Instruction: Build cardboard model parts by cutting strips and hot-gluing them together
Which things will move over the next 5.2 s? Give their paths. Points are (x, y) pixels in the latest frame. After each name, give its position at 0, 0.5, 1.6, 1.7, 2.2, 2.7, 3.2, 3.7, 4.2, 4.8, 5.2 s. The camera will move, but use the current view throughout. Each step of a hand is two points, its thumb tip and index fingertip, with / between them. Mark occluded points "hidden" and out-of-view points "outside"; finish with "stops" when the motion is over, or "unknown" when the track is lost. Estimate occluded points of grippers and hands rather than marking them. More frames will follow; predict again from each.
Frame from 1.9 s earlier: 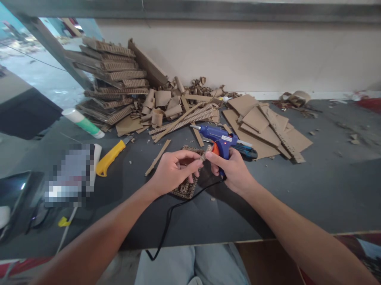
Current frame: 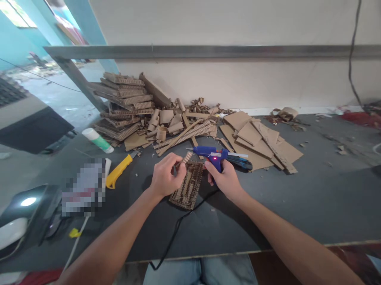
blue hot glue gun: (214, 155) (213, 156) (220, 151) (220, 150) (216, 153) (218, 152) (233, 161) (232, 171) (179, 154) (139, 154) (139, 149)
small corrugated cardboard piece: (187, 158) (175, 151) (181, 164) (180, 162) (171, 150) (178, 152) (180, 153) (175, 151) (160, 153) (139, 155) (145, 180)
left hand: (183, 165)/(182, 169) (173, 155)/(173, 161) (180, 167)/(180, 159) (178, 167)/(178, 159) (173, 154)/(174, 154) (177, 156)/(180, 154) (179, 156)/(181, 155) (176, 154)/(175, 156) (116, 134)/(117, 136) (141, 159)/(141, 159) (153, 183)/(148, 181)
right hand: (204, 163)/(208, 166) (203, 164)/(206, 169) (211, 159)/(221, 166) (212, 159)/(221, 167) (208, 161)/(219, 169) (212, 158)/(218, 165) (228, 169)/(234, 180) (230, 177)/(232, 190) (183, 169)/(185, 174) (139, 181)/(138, 178) (205, 192)/(205, 197)

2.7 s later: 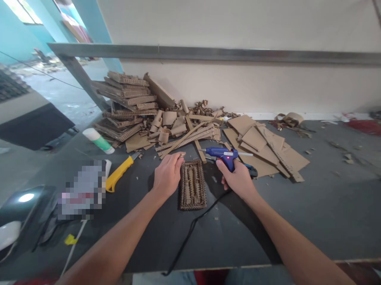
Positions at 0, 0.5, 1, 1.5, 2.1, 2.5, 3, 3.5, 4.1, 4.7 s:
blue hot glue gun: (225, 156) (242, 167) (240, 178) (188, 160) (142, 156) (143, 151) stops
small corrugated cardboard piece: (182, 154) (184, 156) (178, 153) (164, 154) (142, 156) (146, 183) (150, 193) (154, 191) (169, 190) (173, 168)
narrow flat cardboard strip: (164, 171) (164, 171) (164, 171) (164, 171) (164, 171) (164, 171) (164, 171) (164, 171) (184, 162) (211, 163)
left hand: (181, 158)/(183, 156) (183, 158)/(185, 157) (180, 156)/(179, 158) (120, 135)/(120, 138) (144, 161)/(144, 161) (155, 186)/(150, 183) (151, 194)/(152, 198) (166, 186)/(159, 201) (178, 188)/(177, 198) (175, 168)/(179, 175)
right hand: (217, 161)/(223, 168) (235, 174)/(240, 186) (236, 183)/(237, 196) (189, 174)/(189, 178) (141, 184)/(140, 181) (210, 198)/(210, 203) (235, 188)/(234, 190) (230, 187)/(225, 186) (174, 193)/(168, 191) (239, 197)/(233, 197)

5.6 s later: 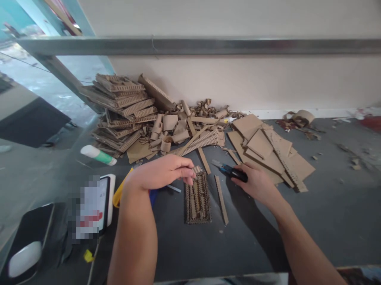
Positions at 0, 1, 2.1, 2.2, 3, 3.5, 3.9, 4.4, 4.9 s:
small corrugated cardboard piece: (196, 170) (194, 145) hidden hidden hidden hidden hidden (196, 151) (200, 154)
blue and black utility knife: (233, 173) (208, 158) (208, 159) (208, 159) (209, 158) (209, 159) (209, 159) (228, 156) (236, 180)
left hand: (196, 172)/(194, 182) (194, 150)/(191, 157) (197, 148)/(193, 153) (197, 147)/(193, 153) (196, 146)/(196, 148) (198, 146)/(197, 148) (198, 148)/(198, 149) (197, 153)/(196, 155) (197, 161)/(195, 161)
right hand: (234, 176)/(234, 169) (211, 167)/(212, 171) (211, 168)/(212, 171) (211, 169)/(212, 171) (211, 169)/(212, 172) (211, 169)/(212, 172) (211, 169)/(212, 172) (227, 162)/(228, 165) (232, 170)/(238, 174)

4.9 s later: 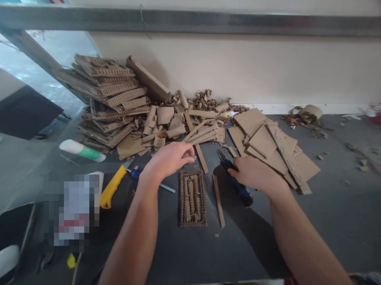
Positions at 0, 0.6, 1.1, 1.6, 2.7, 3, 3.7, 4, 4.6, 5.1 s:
small corrugated cardboard piece: (197, 152) (203, 158) (200, 160) (203, 162) (201, 160) (202, 160) stops
blue and black utility knife: (236, 180) (247, 199) stops
left hand: (194, 159)/(192, 159) (211, 163)/(207, 161) (206, 166)/(205, 161) (205, 168)/(205, 158) (201, 160)/(202, 157) (201, 159)/(200, 158) (206, 162)/(203, 161) (205, 163)/(204, 165) (200, 164)/(199, 164) (204, 163)/(200, 167)
right hand: (232, 170)/(238, 174) (212, 166)/(211, 163) (210, 167)/(211, 166) (213, 167)/(212, 167) (208, 168)/(208, 167) (207, 164)/(207, 166) (208, 161)/(207, 164) (209, 163)/(208, 165) (209, 166)/(207, 164) (210, 165)/(207, 161)

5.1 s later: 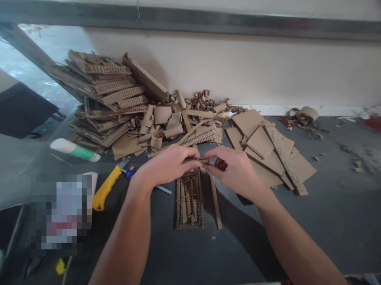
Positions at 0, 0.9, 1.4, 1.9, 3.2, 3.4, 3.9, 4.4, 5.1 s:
blue hot glue gun: (130, 174) (130, 174) (130, 174) (130, 174) (130, 174) (130, 174) (130, 174) (132, 193) (161, 207)
small corrugated cardboard piece: (202, 161) (201, 161) (207, 158) (207, 159) (200, 186) (196, 190) hidden hidden hidden
rectangular ribbed cardboard model part: (189, 201) (189, 201) (189, 201) (189, 201) (189, 201) (189, 201) (191, 194) (196, 189) (199, 200)
left hand: (200, 163)/(197, 167) (201, 159)/(201, 161) (204, 157)/(205, 159) (202, 156)/(203, 160) (199, 184)/(202, 186) (194, 185)/(198, 190) (180, 175)/(186, 178) (130, 207)/(134, 206) (156, 217)/(154, 218)
right hand: (206, 165)/(204, 162) (208, 161)/(206, 164) (212, 159)/(212, 165) (208, 158)/(210, 161) (206, 185)/(203, 188) (201, 193)/(199, 192) (202, 219)/(195, 207) (202, 213)/(208, 192) (166, 231)/(163, 217)

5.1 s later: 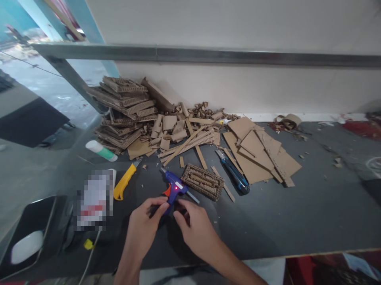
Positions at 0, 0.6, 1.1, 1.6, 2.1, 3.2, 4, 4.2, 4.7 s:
blue hot glue gun: (174, 187) (175, 186) (227, 175) (263, 172) (250, 148) (239, 159) (232, 163) stops
left hand: (167, 203)/(165, 205) (171, 209)/(169, 213) (183, 200)/(183, 204) (187, 182)/(187, 186) (189, 177)/(189, 181) (186, 154)/(185, 157) (200, 163)/(198, 165) stops
right hand: (176, 213)/(173, 204) (173, 211)/(174, 201) (222, 202)/(220, 192) (253, 185)/(255, 178) (240, 157)/(242, 156) (233, 166)/(239, 165) (227, 171)/(232, 171) stops

